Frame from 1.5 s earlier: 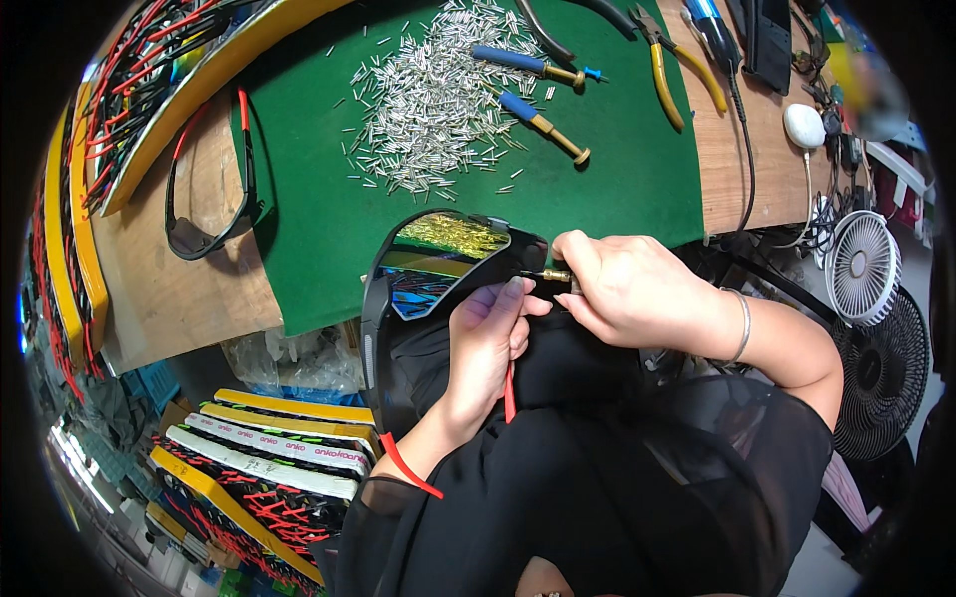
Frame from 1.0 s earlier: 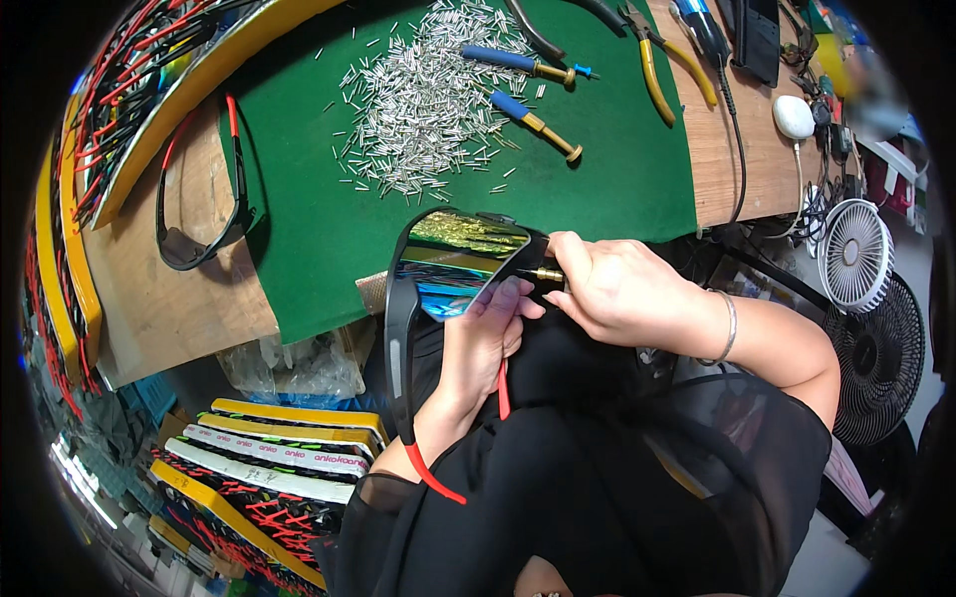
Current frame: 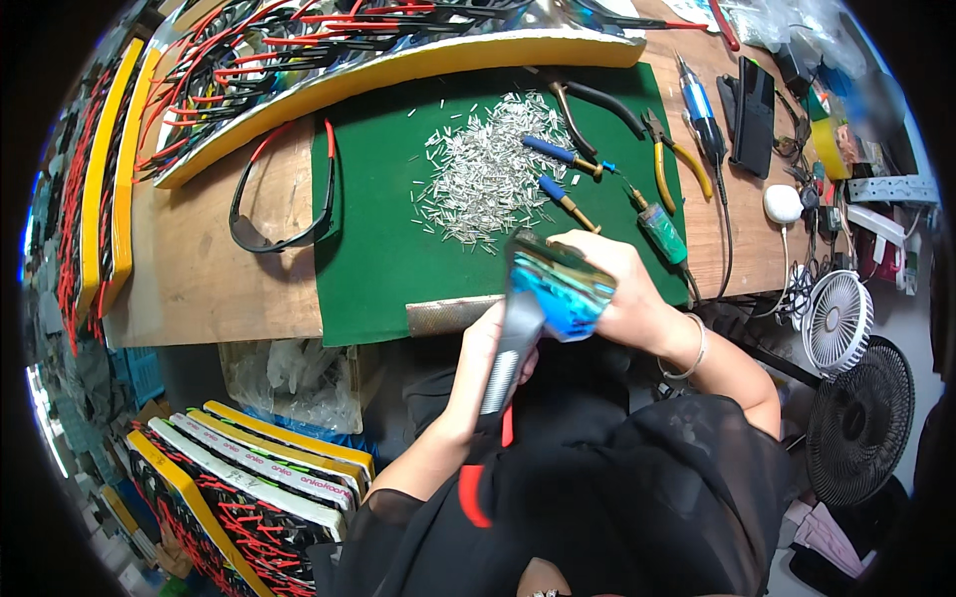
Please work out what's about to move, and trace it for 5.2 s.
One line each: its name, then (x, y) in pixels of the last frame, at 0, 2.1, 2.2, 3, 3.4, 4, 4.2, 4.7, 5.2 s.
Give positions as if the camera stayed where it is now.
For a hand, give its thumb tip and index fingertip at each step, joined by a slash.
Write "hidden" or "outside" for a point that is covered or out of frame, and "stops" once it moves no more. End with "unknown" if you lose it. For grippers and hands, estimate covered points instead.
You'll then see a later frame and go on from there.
mirrored sunglasses with red-tipped arms: (550, 291) (464, 325) (465, 327) (517, 371) (523, 403) (484, 397) (490, 396) (499, 398) (502, 400)
blue and brass hand tool: (566, 203) (566, 203) (566, 203) (566, 203) (566, 203) (581, 248) (588, 320) stops
left hand: (536, 319)/(538, 318) (425, 256)/(418, 216) (430, 258)/(424, 218) (524, 295)/(529, 263) (548, 323)/(572, 324) (530, 330)/(549, 340) (532, 326)/(550, 341) (534, 322)/(555, 338) (537, 321)/(560, 336)
right hand: (553, 285)/(537, 249) (553, 354)/(536, 275) (548, 352)/(529, 280) (546, 264)/(534, 247) (547, 267)/(544, 262) (584, 254)/(590, 242) (584, 331)/(570, 319) (581, 326)/(560, 324) (585, 332)/(561, 320)

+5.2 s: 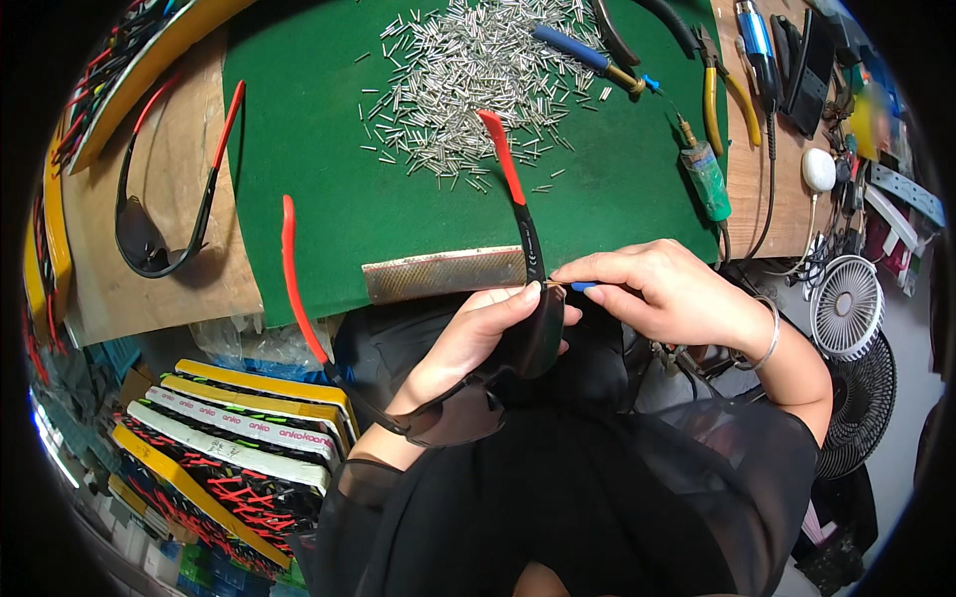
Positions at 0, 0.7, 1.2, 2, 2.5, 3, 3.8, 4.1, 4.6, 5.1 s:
mirrored sunglasses with red-tipped arms: (493, 379) (495, 379) (500, 383) (502, 382) (504, 390) (506, 389) (505, 386) (505, 378) (540, 403) (531, 399)
left hand: (538, 280)/(564, 293) (537, 281)/(567, 295) (539, 282)/(571, 298) (539, 284)/(572, 305) (542, 281)/(572, 308) (543, 284)/(576, 313) (540, 284)/(574, 314) (536, 276)/(569, 299) (562, 310)/(581, 292) (552, 305)/(564, 274)
right hand: (600, 297)/(570, 278) (584, 293)/(605, 292) (588, 299)/(602, 293) (600, 310)/(599, 296) (580, 290)/(582, 292) (587, 304)/(595, 305) (582, 299)/(594, 299) (575, 289)/(583, 292) (568, 292)/(568, 274) (551, 286)/(560, 277)

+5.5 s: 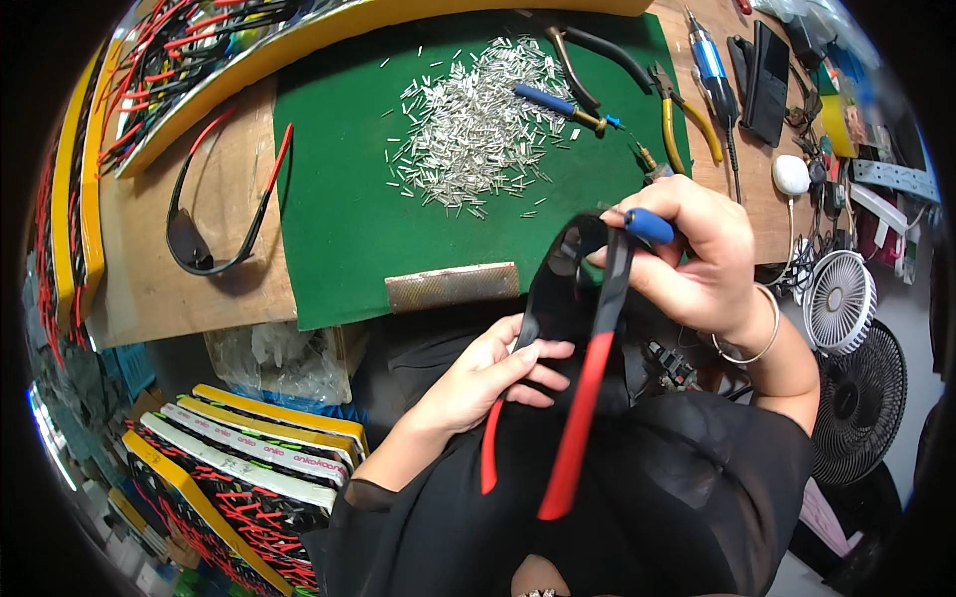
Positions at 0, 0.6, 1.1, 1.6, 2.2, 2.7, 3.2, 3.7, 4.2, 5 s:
mirrored sunglasses with red-tipped arms: (568, 281) (467, 280) (448, 250) (450, 267) (450, 294) (462, 313) (444, 296) (457, 302) (454, 251) (488, 285)
blue and brass hand tool: (663, 234) (518, 224) (601, 303) (591, 298) (586, 299) (583, 295) (584, 293) (580, 297) (592, 299) (571, 233)
left hand: (542, 339)/(550, 317) (533, 312)/(548, 314) (514, 298)/(540, 305) (520, 297)/(546, 309) (523, 293)/(548, 309) (528, 290)/(544, 327) (524, 284)/(537, 323) (532, 289)/(542, 330) (523, 289)/(541, 315) (533, 286)/(546, 301)
right hand: (610, 257)/(609, 231) (514, 263)/(498, 185) (594, 312)/(590, 294) (584, 308)/(582, 291) (580, 304)/(588, 298) (581, 305)/(574, 286) (562, 287)/(569, 296) (578, 310)/(572, 290) (584, 309)/(585, 292) (538, 252)/(538, 239)

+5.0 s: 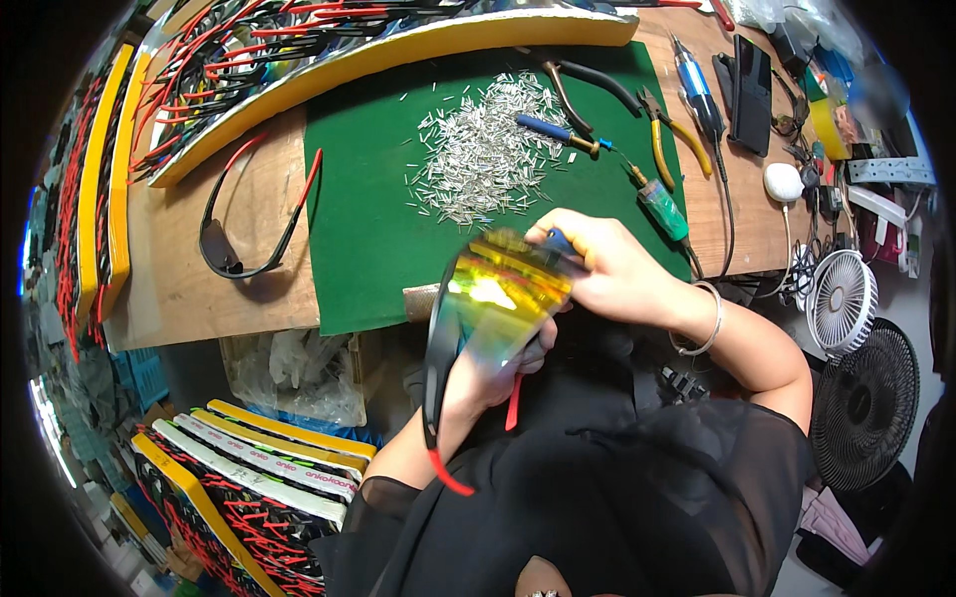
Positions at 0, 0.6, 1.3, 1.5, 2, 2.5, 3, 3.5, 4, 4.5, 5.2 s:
mirrored sunglasses with red-tipped arms: (496, 296) (521, 212) (504, 225) (464, 261) (462, 261) (471, 291) (472, 328) (463, 317) (472, 304) (497, 296) (498, 293)
blue and brass hand tool: (568, 246) (571, 234) (572, 238) (591, 259) (592, 312) (591, 307) (584, 311) (585, 299) (590, 302) (595, 320) (591, 316)
left hand: (537, 297)/(550, 312) (535, 307)/(559, 302) (542, 302)/(563, 294) (536, 311)/(558, 315) (525, 306)/(549, 316) (531, 306)/(555, 320) (535, 307)/(551, 329) (532, 302)/(551, 323) (531, 302)/(553, 322) (542, 320)/(557, 321) (536, 315)/(552, 316)
right hand: (539, 264)/(539, 253) (535, 251)/(547, 261) (535, 252)/(549, 259) (569, 288)/(561, 253) (587, 319)/(580, 300) (582, 310)/(579, 299) (582, 320)/(582, 302) (569, 310)/(597, 305) (575, 313)/(596, 295) (582, 328)/(598, 311) (582, 326)/(593, 304)

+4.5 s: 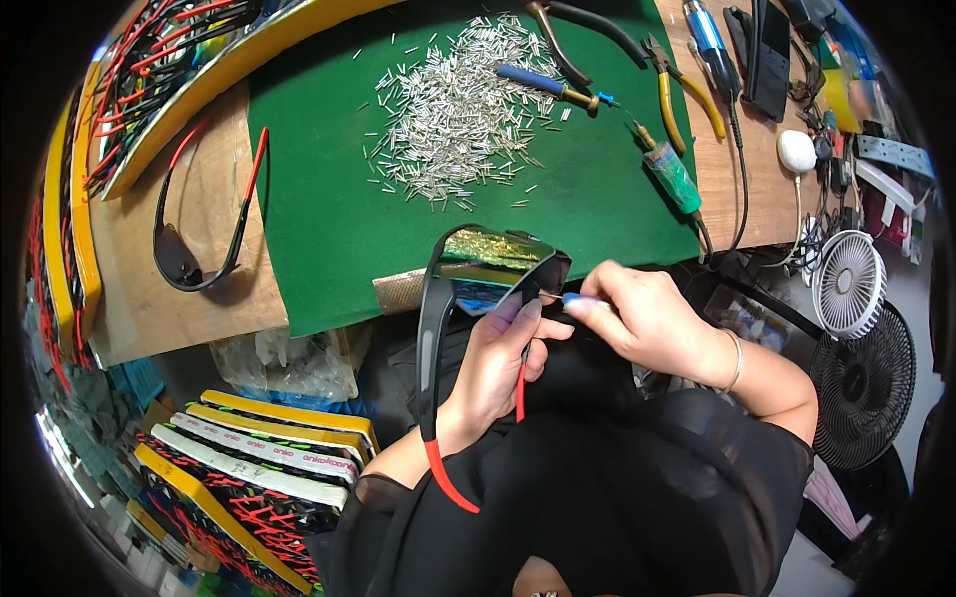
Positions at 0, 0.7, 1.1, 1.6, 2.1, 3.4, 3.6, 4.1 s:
mirrored sunglasses with red-tipped arms: (481, 275) (481, 272) (478, 268) (492, 265) (472, 260) (467, 241) hidden hidden

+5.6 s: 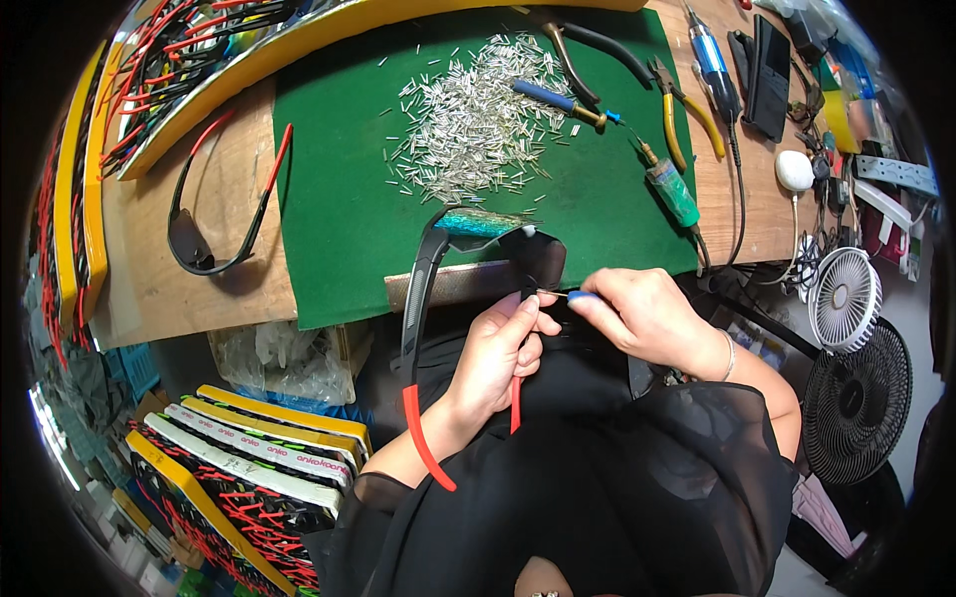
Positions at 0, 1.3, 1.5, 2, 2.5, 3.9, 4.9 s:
mirrored sunglasses with red-tipped arms: (478, 246) (427, 233) (382, 245) (430, 265) (474, 292) (298, 254) (543, 271)
blue and brass hand tool: (597, 301) (550, 126) (553, 136) stops
yellow-handled cutting pliers: (681, 107) (681, 107) (681, 107) (710, 147) (580, 330) (578, 333) (670, 89)
left hand: (528, 298)/(549, 298) (506, 269)/(522, 285) (475, 262)/(491, 275) (461, 256)/(488, 266) (458, 273)/(489, 283) (388, 246)/(411, 260) (528, 285)/(540, 292)
right hand: (584, 315)/(596, 285) (558, 149)/(556, 105) (632, 131)/(651, 108) (691, 169)/(700, 161) (564, 351)/(550, 308) (571, 357)/(560, 321) (579, 286)/(568, 221)

